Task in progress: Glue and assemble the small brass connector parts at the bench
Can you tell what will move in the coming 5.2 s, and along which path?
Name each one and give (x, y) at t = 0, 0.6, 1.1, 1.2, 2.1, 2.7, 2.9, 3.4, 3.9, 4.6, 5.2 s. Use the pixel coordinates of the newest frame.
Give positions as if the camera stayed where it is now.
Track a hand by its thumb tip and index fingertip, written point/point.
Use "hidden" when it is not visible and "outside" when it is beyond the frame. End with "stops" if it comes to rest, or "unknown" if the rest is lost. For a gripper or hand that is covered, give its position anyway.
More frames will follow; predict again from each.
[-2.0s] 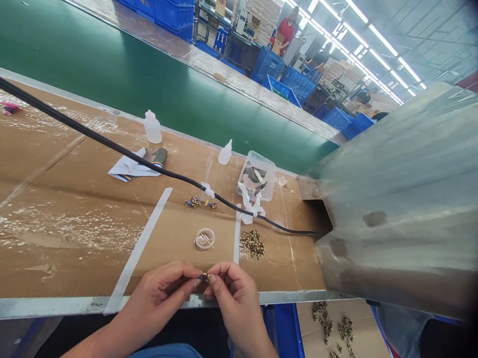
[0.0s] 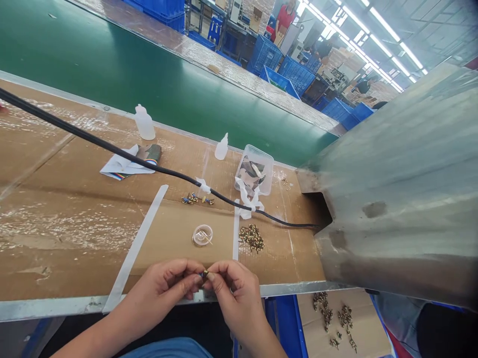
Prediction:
left hand: (202, 277)/(205, 282) (198, 278)/(204, 281) (200, 279)/(204, 285) (199, 280)/(204, 284) (196, 283)/(204, 283) (197, 281)/(204, 284) (198, 280)/(204, 283) (199, 279)/(205, 285) (198, 280)/(203, 289) (196, 282)/(202, 293) (196, 283)/(203, 293)
right hand: (212, 274)/(206, 280) (210, 277)/(205, 283) (210, 278)/(206, 282) (209, 279)/(205, 283) (212, 278)/(204, 288) (211, 277)/(202, 286) (211, 277)/(203, 285) (211, 276)/(207, 281) (211, 281)/(204, 287) (211, 280)/(203, 292) (213, 284)/(200, 290)

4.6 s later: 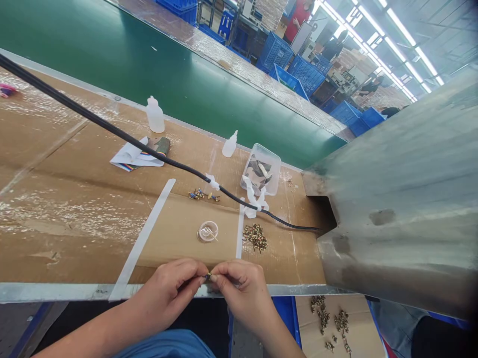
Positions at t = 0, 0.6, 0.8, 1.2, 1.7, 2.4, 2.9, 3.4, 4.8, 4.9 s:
left hand: (201, 277)/(206, 287) (201, 278)/(207, 288) (201, 277)/(207, 287) (200, 278)/(206, 289) (201, 277)/(207, 288) (201, 278)/(206, 290) (203, 276)/(207, 285) (203, 273)/(205, 280) (204, 276)/(206, 283) (207, 274)/(208, 278)

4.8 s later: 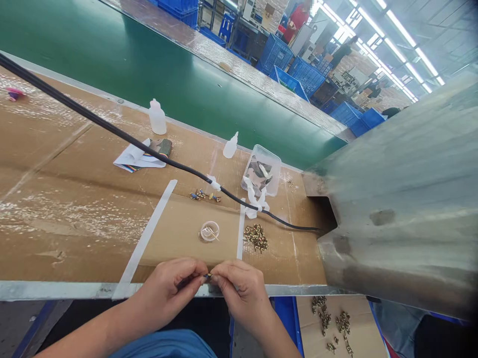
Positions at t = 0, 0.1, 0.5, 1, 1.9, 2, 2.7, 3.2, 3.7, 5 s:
left hand: (205, 275)/(207, 282) (208, 274)/(210, 277) (203, 277)/(206, 286) (208, 275)/(207, 284) (214, 275)/(208, 295) (213, 275)/(207, 296) (213, 276)/(206, 299) (212, 276)/(205, 300) (214, 276)/(206, 300) (214, 279)/(210, 299)
right hand: (217, 275)/(207, 285) (217, 276)/(207, 285) (217, 276)/(207, 286) (219, 276)/(208, 277) (218, 271)/(215, 277) (217, 271)/(215, 277) (218, 274)/(213, 281) (219, 274)/(212, 281) (219, 273)/(211, 280) (218, 272)/(218, 279)

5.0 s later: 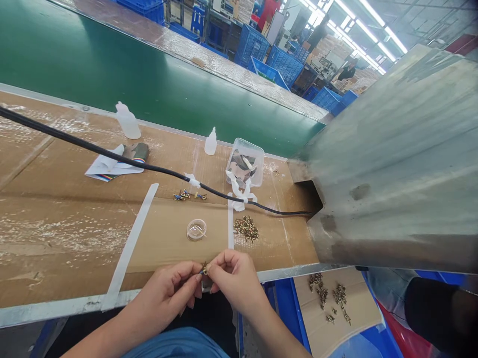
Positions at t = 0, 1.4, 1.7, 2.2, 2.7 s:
left hand: (204, 275)/(202, 295) (203, 272)/(202, 290) (202, 273)/(200, 292) (201, 273)/(199, 294) (192, 271)/(195, 283)
right hand: (208, 268)/(208, 275) (212, 264)/(207, 270) (210, 267)/(205, 272) (210, 269)/(203, 276) (217, 262)/(211, 262)

